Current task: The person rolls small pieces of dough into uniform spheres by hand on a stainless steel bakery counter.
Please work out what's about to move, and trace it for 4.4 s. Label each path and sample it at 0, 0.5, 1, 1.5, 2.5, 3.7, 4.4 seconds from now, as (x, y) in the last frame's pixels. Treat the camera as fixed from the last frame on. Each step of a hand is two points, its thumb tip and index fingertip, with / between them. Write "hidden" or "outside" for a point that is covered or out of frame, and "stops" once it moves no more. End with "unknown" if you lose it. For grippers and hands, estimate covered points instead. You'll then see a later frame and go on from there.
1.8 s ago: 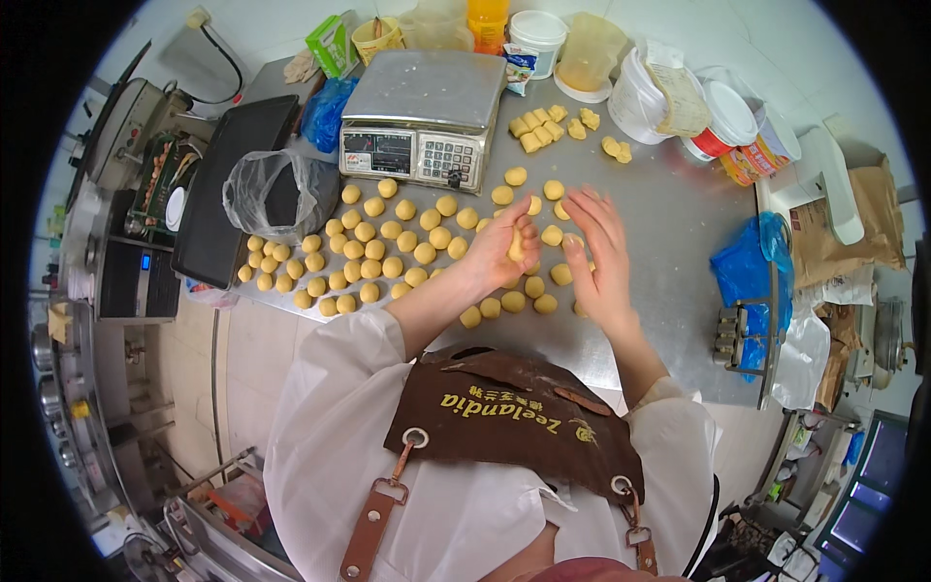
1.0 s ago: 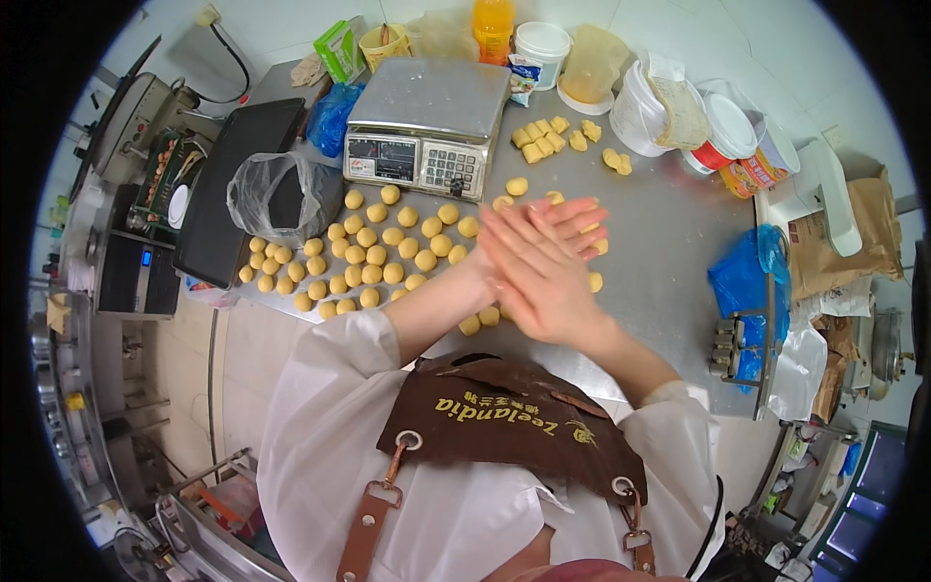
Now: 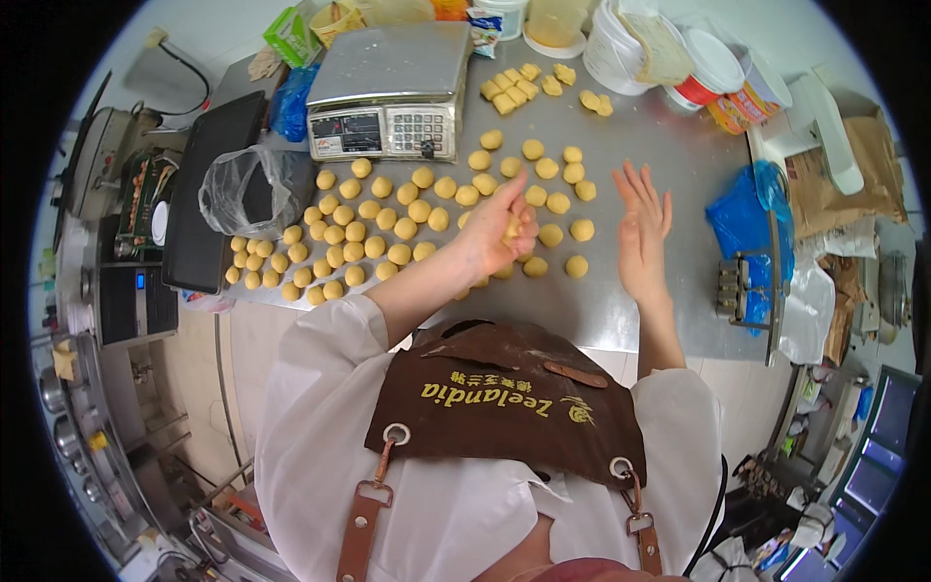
yellow dough piece: (512, 228) (568, 287) stops
yellow dough piece: (604, 106) (604, 106) (605, 113) (538, 170) hidden (492, 192) (479, 219)
left hand: (523, 179)/(515, 215) (513, 220)/(531, 222) (489, 210)/(504, 217) (512, 157)/(545, 170) (514, 157)/(575, 171) (476, 147)/(504, 160) (477, 190)/(496, 201)
right hand: (619, 217)/(619, 176) (621, 186)/(619, 176) (596, 124)/(606, 105) (531, 192)/(547, 155) (483, 203)/(473, 166) (494, 220)/(510, 133) (620, 218)/(606, 196)

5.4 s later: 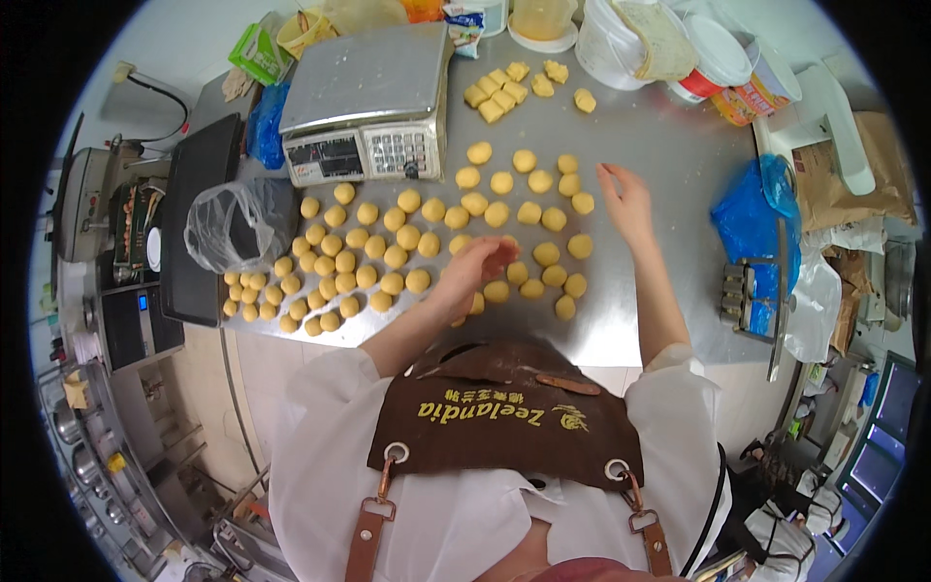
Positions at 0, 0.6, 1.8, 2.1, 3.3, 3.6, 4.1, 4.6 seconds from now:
yellow dough piece: (585, 100) (578, 118) hidden hidden (513, 257) (523, 317) stops
yellow dough piece: (543, 86) (543, 86) (543, 86) (543, 86) (543, 86) (543, 86) (543, 86) (549, 116)
left hand: (493, 242)/(510, 245) (478, 232)/(500, 238) (515, 201)/(566, 199) (512, 200)/(571, 196) (508, 214)/(534, 246) (514, 243)/(530, 259) (473, 236)/(492, 244) (480, 224)/(499, 232)
right hand: (601, 170)/(606, 164) (566, 131)/(576, 110) (469, 237)/(459, 190) (468, 287)/(455, 233) (615, 254)/(605, 223) (617, 242)/(609, 225) (550, 111)/(557, 88) (550, 122)/(554, 106)

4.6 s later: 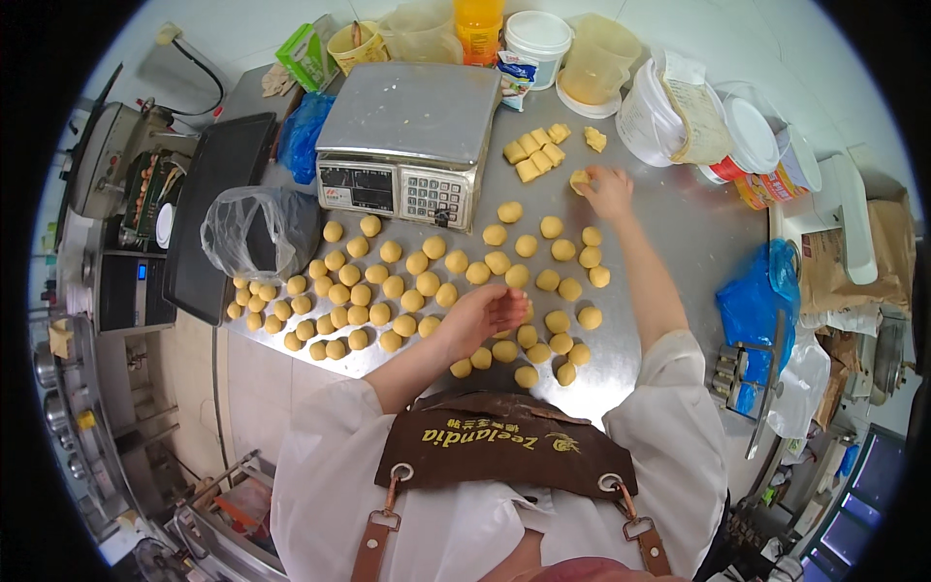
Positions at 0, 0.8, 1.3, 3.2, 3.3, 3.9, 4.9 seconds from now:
yellow dough piece: (580, 182) (511, 313) hidden (513, 290) (506, 289) hidden (545, 304)
left hand: (501, 285)/(518, 295) (518, 252)/(544, 276) (528, 275)/(599, 275) (512, 258)/(526, 279) (505, 262)/(517, 282) (564, 265)/(559, 278) (477, 266)/(495, 272)
right hand: (579, 187)/(586, 171) (551, 320)/(557, 277) (484, 352)/(473, 306) (641, 348)/(632, 285) (643, 349)/(631, 289) (629, 329)/(612, 308) (592, 156)/(594, 137)

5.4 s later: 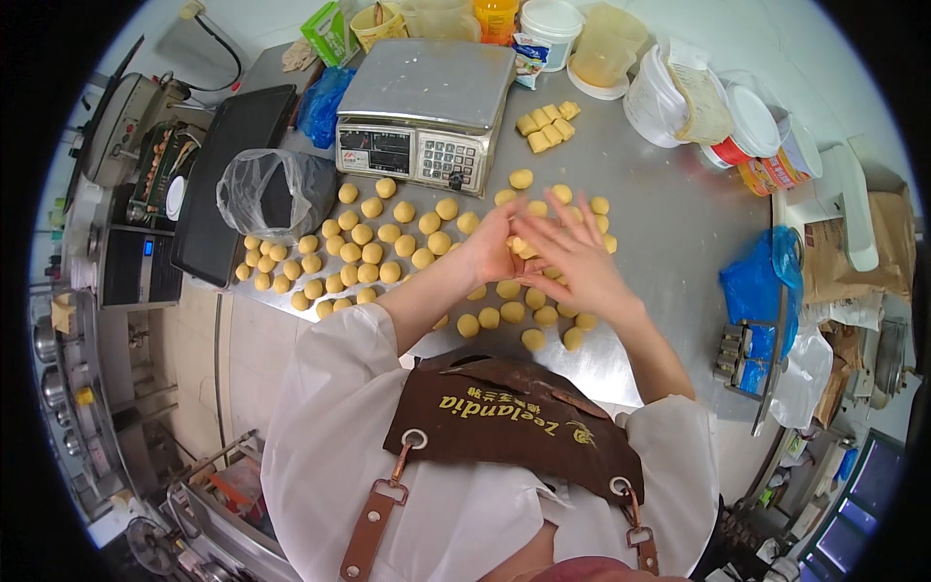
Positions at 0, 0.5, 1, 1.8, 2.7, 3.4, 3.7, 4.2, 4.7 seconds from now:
yellow dough piece: (522, 246) hidden hidden (548, 253) (522, 234) (585, 186) stops
yellow dough piece: (563, 128) (563, 128) (563, 128) (563, 128) (563, 128) (563, 128) (563, 128) (567, 140) (524, 211)
left hand: (523, 199)/(545, 214) (534, 206)/(570, 224) (556, 210)/(613, 220) (536, 198)/(582, 204) (529, 204)/(540, 215) (556, 142)/(562, 146) (510, 194)/(523, 198) (482, 219)/(497, 227) (512, 180)/(542, 192)
right hand: (541, 260)/(526, 224) (525, 237)/(529, 199) (531, 266)/(526, 221) (512, 285)/(534, 202) (628, 279)/(617, 248) (633, 253)/(621, 243) (580, 154)/(588, 141) (564, 155)/(572, 132) (520, 233)/(534, 191)

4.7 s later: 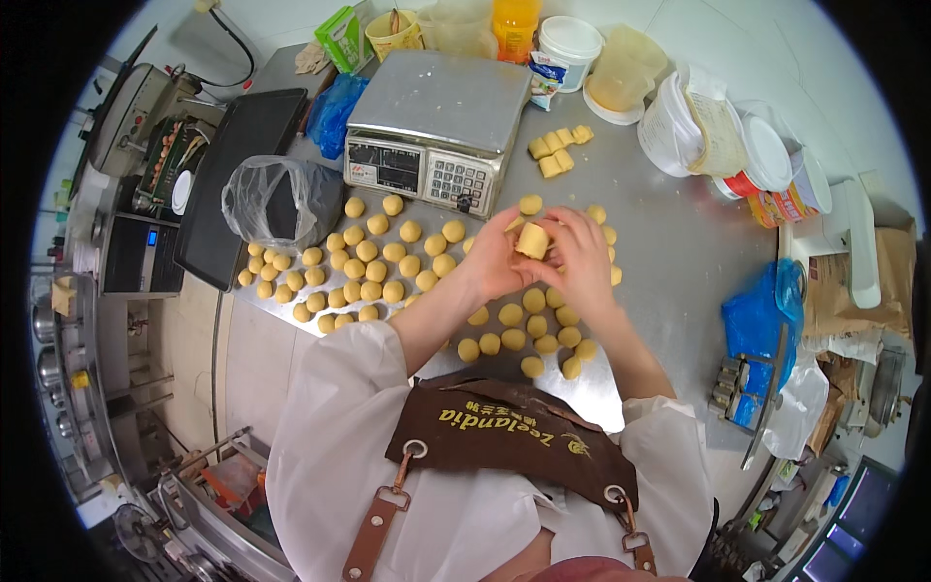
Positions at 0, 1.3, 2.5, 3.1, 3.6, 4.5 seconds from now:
yellow dough piece: (532, 242) hidden (529, 277) (528, 223) (567, 201) (567, 201)
left hand: (523, 208)/(552, 222) (571, 267)/(622, 265) (535, 229)/(538, 256) (536, 197)/(539, 217) (538, 187)/(537, 189) (504, 241)/(516, 245)
right hand: (527, 263)/(544, 221) (489, 322)/(482, 275) (581, 320)/(612, 239) (628, 303)/(623, 274) (599, 199)/(600, 191) (563, 184)/(569, 159)

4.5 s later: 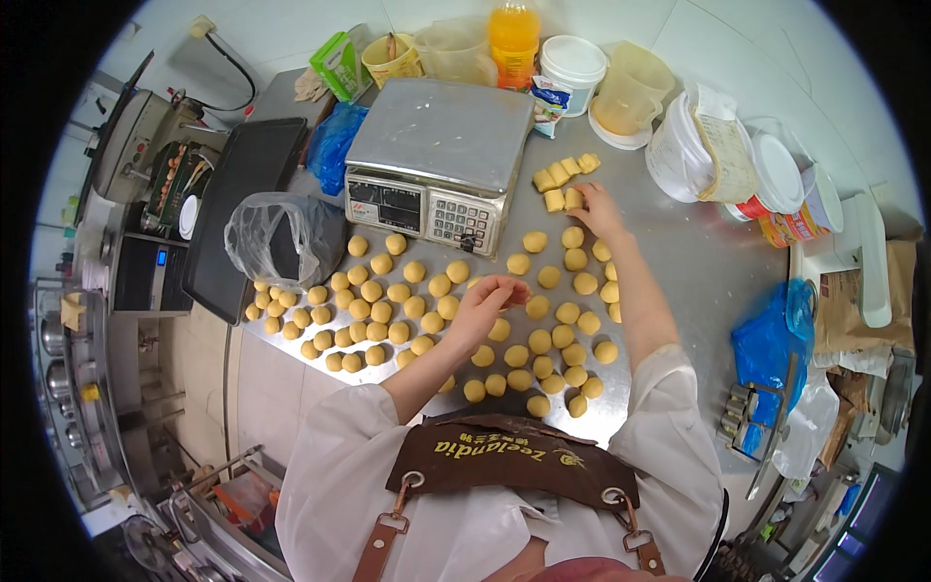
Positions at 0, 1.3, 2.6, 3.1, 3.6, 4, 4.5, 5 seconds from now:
yellow dough piece: (572, 198) hidden hidden (526, 318) (553, 265) (593, 232) stops
yellow dough piece: (554, 199) (554, 199) (554, 199) (554, 199) (554, 199) (556, 201) (559, 203) (535, 315)
left hand: (507, 284)/(520, 286) (555, 296)/(597, 302) (552, 320)/(613, 325) (533, 276)/(522, 309) (574, 251)/(575, 243) (559, 198)/(573, 194) (481, 280)/(500, 282) (547, 263)/(553, 290)
right hand: (569, 214)/(574, 187) (500, 336)/(492, 305) (495, 367)/(513, 294) (589, 360)/(597, 308) (626, 351)/(624, 326) (618, 285)/(617, 272) (548, 206)/(567, 199) (537, 333)/(569, 280)

